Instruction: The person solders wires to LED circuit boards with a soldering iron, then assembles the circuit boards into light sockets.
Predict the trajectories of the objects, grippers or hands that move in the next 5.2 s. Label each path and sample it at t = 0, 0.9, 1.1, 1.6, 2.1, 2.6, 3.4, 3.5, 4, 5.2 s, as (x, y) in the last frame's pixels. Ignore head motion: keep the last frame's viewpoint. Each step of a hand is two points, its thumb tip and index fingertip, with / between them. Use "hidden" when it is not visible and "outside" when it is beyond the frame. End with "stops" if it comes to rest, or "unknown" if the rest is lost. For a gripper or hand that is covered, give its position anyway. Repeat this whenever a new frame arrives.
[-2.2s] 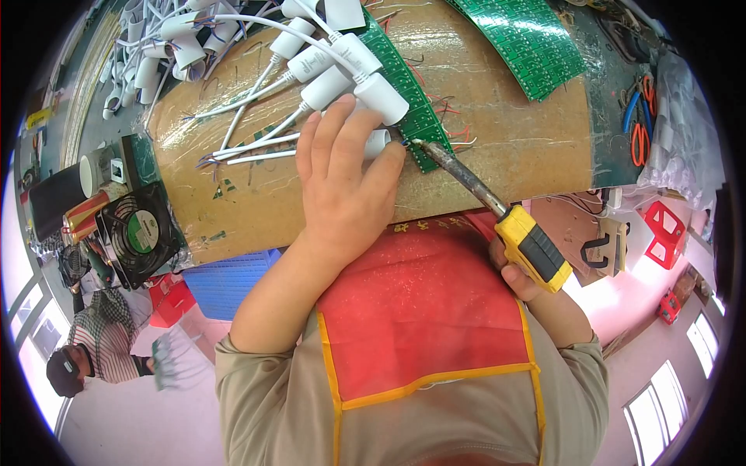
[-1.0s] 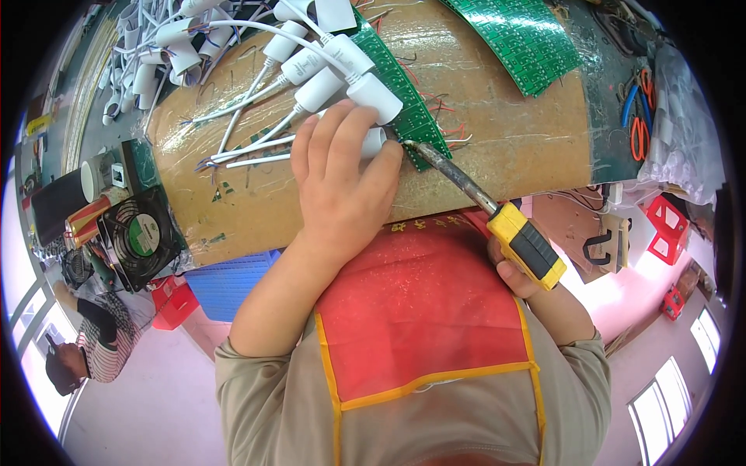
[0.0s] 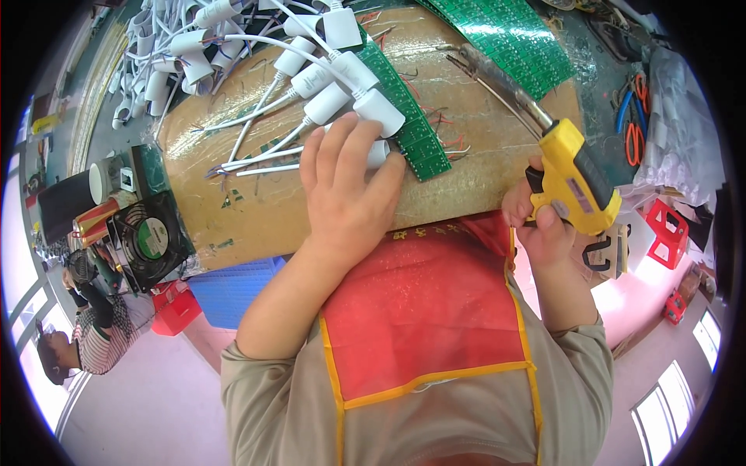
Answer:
yellow soldering gun: (567, 165) (557, 146) (558, 146) (558, 146) (558, 150) (557, 149) (554, 150) (556, 151) hidden (527, 230)
white light socket with cable: hidden hidden hidden (199, 96) (218, 140) (322, 195) (360, 205) (360, 201) (356, 201) (381, 184)
left hand: (384, 169)/(394, 159) (218, 109)/(204, 109) (210, 102)/(198, 99) (202, 110)/(198, 84) (233, 149)/(216, 127) (346, 200)/(347, 190) (376, 221)/(379, 196) (374, 220)/(382, 199) (366, 221)/(376, 208) (401, 177)/(405, 166)
right hand: (545, 215)/(524, 153) (539, 193)/(520, 139) (536, 192)/(518, 137) (533, 187)/(518, 137) (531, 193)/(517, 141) (532, 196)/(512, 137) (527, 198)/(512, 135) (526, 198)/(512, 136) unknown

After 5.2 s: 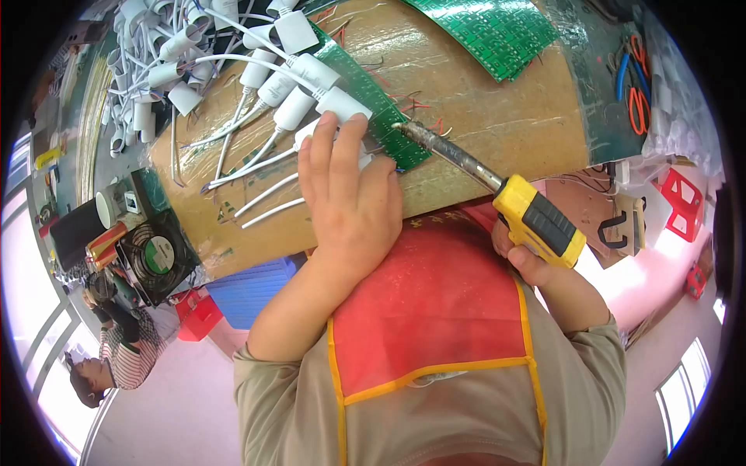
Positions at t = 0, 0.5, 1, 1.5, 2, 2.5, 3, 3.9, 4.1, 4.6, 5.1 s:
yellow soldering gun: (528, 213) (519, 236) (515, 235) (532, 237) (532, 237) (536, 236) (534, 243) (549, 228) (553, 210) (583, 115) (577, 109)
right hand: (503, 250)/(501, 234) (501, 270)/(499, 241) (498, 269)/(495, 244) (506, 269)/(514, 268) (505, 269)/(511, 265) (509, 271)/(509, 251) (506, 274)/(516, 267) (519, 266)/(516, 254) (521, 255)/(513, 219) (564, 164)/(538, 108) (559, 152)/(532, 101)

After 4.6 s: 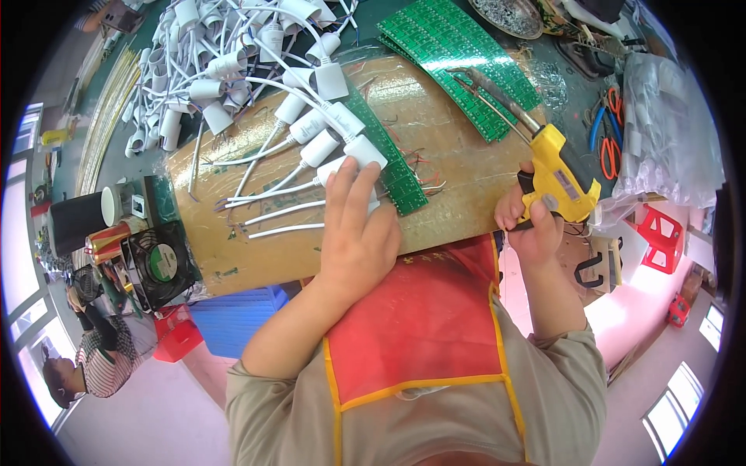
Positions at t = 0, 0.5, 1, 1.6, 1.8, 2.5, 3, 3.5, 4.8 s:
yellow soldering gun: (556, 167) (555, 162) (569, 164) (557, 159) (562, 162) (567, 168) (581, 172) (574, 79) (566, 76)
green circuit strip with white sockets attached: (382, 149) (383, 149) (395, 159) hidden hidden outside stops
green circuit board panel: (463, 61) (463, 61) (463, 61) (463, 61) (463, 61) (470, 65) (422, 87) (380, 158) (386, 155)
right hand: (538, 208)/(519, 162) (534, 198)/(514, 156) (544, 193)/(523, 156) (532, 193)/(515, 157) (532, 195)/(517, 158) (537, 193)/(524, 154) (568, 189)/(540, 151) (566, 79)/(554, 89) (568, 84)/(554, 98)

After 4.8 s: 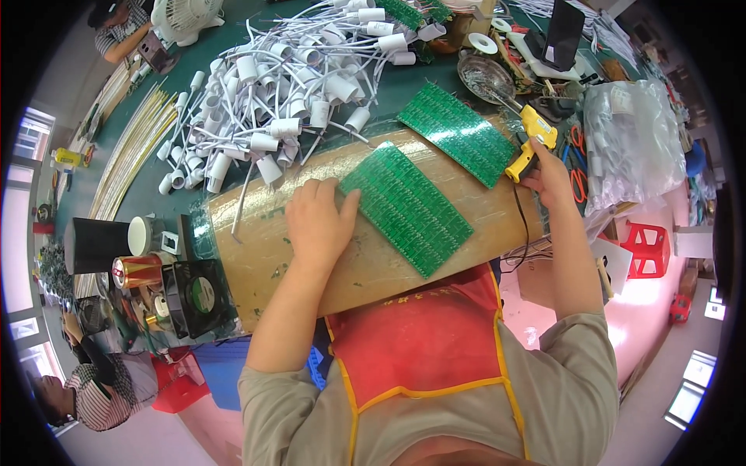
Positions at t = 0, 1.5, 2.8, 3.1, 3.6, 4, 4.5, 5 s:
green circuit board panel: (407, 207) (365, 195) (424, 172) (412, 183) (400, 197) (400, 211) (389, 200) (388, 204)
narrow green circuit strip: hidden hidden (367, 212) (363, 228) (331, 207) stops
left hand: (354, 197)/(335, 182) (316, 180)/(347, 170) (355, 187)/(363, 186) (337, 211)/(321, 214) (371, 178)/(382, 187) (367, 189)/(390, 191) (355, 187)/(394, 178) (353, 193)/(394, 184)
right hand: (537, 134)/(528, 148) (378, 169)/(372, 160) (415, 155)/(415, 149) (409, 156)/(402, 161) (414, 161)/(395, 162) (414, 169)/(390, 181) (406, 162)/(382, 174) (405, 163)/(371, 180)

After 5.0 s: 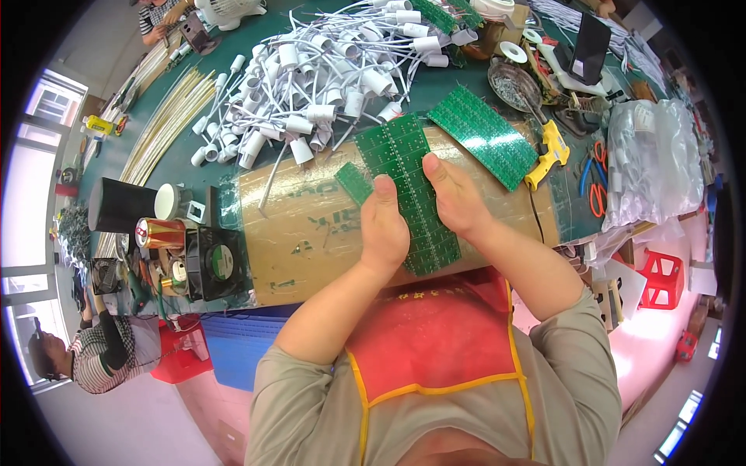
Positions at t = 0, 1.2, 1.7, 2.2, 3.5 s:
green circuit board panel: (410, 192) (435, 178) (423, 185) (427, 180) (428, 173)
narrow green circuit strip: (357, 188) (357, 188) (381, 217) (385, 217) (389, 205)
left hand: (378, 177)/(418, 175) (404, 181)/(394, 202) (420, 247)/(413, 198) (423, 241)/(414, 189) (444, 216)/(424, 161)
right hand: (430, 155)/(396, 169) (417, 155)/(415, 172) (404, 168)/(413, 171) (431, 188)/(429, 157) (562, 177)/(565, 173)

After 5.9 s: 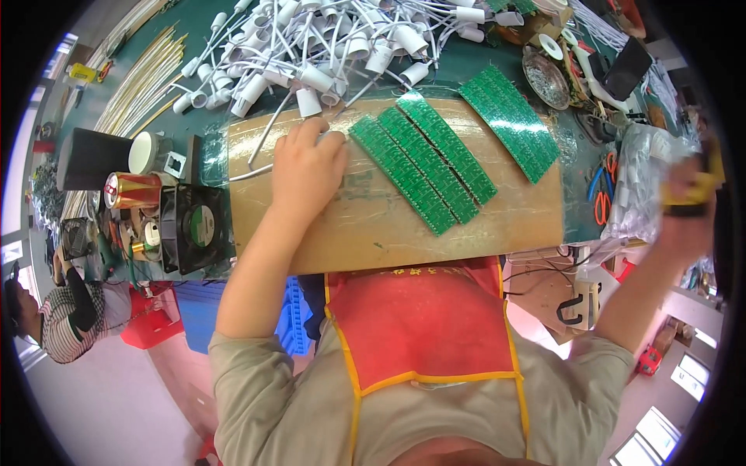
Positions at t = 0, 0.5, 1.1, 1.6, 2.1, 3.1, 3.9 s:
yellow soldering gun: (690, 190) (468, 158) (452, 157) (451, 156) (451, 154) (451, 154) (462, 154)
left hand: (343, 148)/(345, 141) (346, 135)/(341, 132) stops
right hand: (686, 188)/(668, 141) (460, 207)/(455, 184) (447, 205)/(444, 187) (446, 195)/(439, 177) (444, 198)/(439, 178) (445, 192)/(439, 178) (453, 193)/(443, 165)

